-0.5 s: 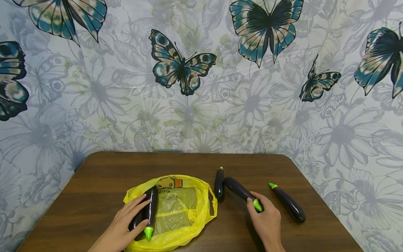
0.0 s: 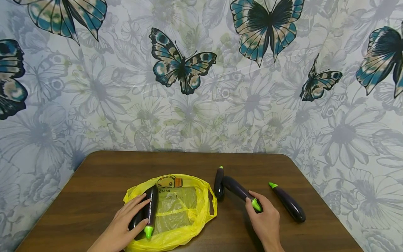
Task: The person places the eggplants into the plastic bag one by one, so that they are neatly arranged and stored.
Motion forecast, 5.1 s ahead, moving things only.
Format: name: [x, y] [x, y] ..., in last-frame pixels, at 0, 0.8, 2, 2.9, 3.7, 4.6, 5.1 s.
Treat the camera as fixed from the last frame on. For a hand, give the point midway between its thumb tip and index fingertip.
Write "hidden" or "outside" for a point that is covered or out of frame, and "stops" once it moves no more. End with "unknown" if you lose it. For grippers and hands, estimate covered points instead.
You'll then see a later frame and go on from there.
dark purple eggplant with green stem: [239, 190] [236, 191] [233, 192] [232, 192] [230, 192] stops
right hand: [249, 198] [245, 199] [241, 201] [240, 201] [239, 202] stops

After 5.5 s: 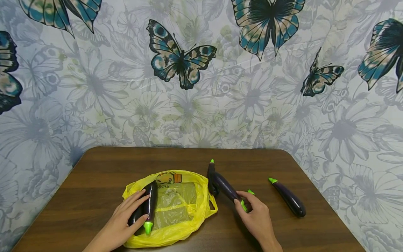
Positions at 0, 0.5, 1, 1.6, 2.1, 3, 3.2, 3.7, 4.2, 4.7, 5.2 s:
dark purple eggplant with green stem: [227, 190] [226, 191] [226, 190] [228, 188] [221, 188] [204, 194] [200, 195] [189, 198] [180, 199] [173, 203] [171, 204]
right hand: [236, 200] [235, 200] [235, 201] [237, 198] [231, 200] [213, 205] [209, 206] [197, 206] [187, 208] [180, 213] [174, 215]

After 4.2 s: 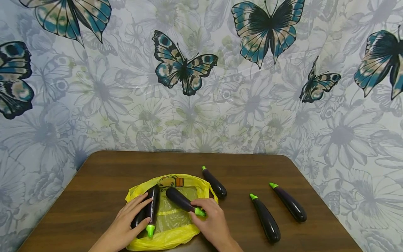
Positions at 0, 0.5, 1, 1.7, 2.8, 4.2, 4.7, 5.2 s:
dark purple eggplant with green stem: [183, 202] [175, 205] [173, 207] [166, 206] stops
right hand: [189, 211] [182, 216] [177, 218] [165, 223] [164, 227] [184, 215] [192, 209] [201, 200]

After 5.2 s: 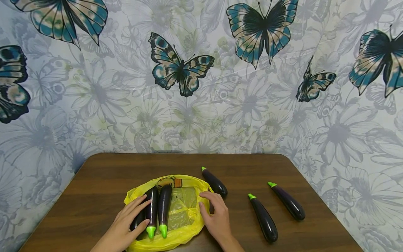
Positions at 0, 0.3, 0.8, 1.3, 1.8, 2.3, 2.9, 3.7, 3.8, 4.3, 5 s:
right hand: [199, 200] [205, 197] [212, 193] [216, 190] stops

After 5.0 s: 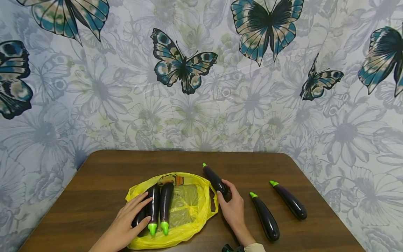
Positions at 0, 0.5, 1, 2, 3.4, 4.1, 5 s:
dark purple eggplant with green stem: [215, 180] [213, 179] [212, 180] [210, 182] [199, 192] [195, 195] [190, 200]
right hand: [219, 188] [218, 188] [218, 189] [216, 192] [206, 201] [202, 205] [199, 208]

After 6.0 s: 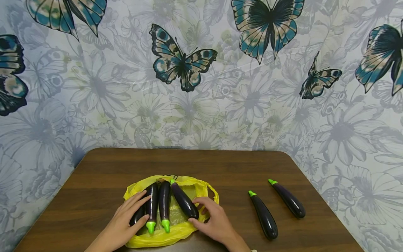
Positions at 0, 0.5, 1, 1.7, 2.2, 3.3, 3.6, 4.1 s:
dark purple eggplant with green stem: [184, 200] [179, 203] [176, 204] stops
right hand: [189, 213] [185, 218] [180, 220] [175, 225] [176, 220] [180, 218] [182, 218] [189, 217]

